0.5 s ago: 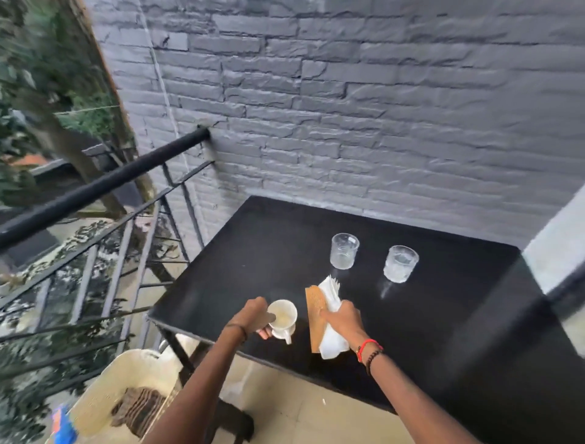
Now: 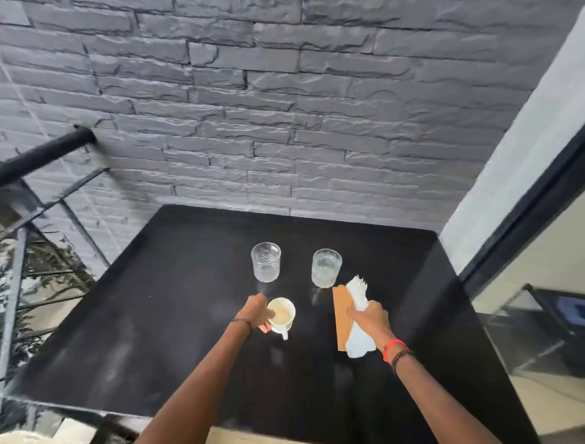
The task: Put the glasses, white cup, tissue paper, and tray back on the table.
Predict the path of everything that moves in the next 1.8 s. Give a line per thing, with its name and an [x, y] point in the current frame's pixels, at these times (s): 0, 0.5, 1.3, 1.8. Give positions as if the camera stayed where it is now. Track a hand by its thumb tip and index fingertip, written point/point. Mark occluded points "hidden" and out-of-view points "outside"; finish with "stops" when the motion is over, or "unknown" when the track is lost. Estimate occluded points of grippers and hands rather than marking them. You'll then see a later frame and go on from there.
white cup: [281, 316] [298, 310] stops
wooden holder with white tissues: [351, 317] [395, 299] [411, 291] [413, 294]
left hand: [265, 314]/[267, 318] [285, 311]/[285, 315] [298, 301]/[284, 314] [299, 262]/[280, 284]
right hand: [350, 312]/[359, 313] [393, 296]/[404, 299] [408, 286]/[423, 289] [403, 245]/[430, 241]

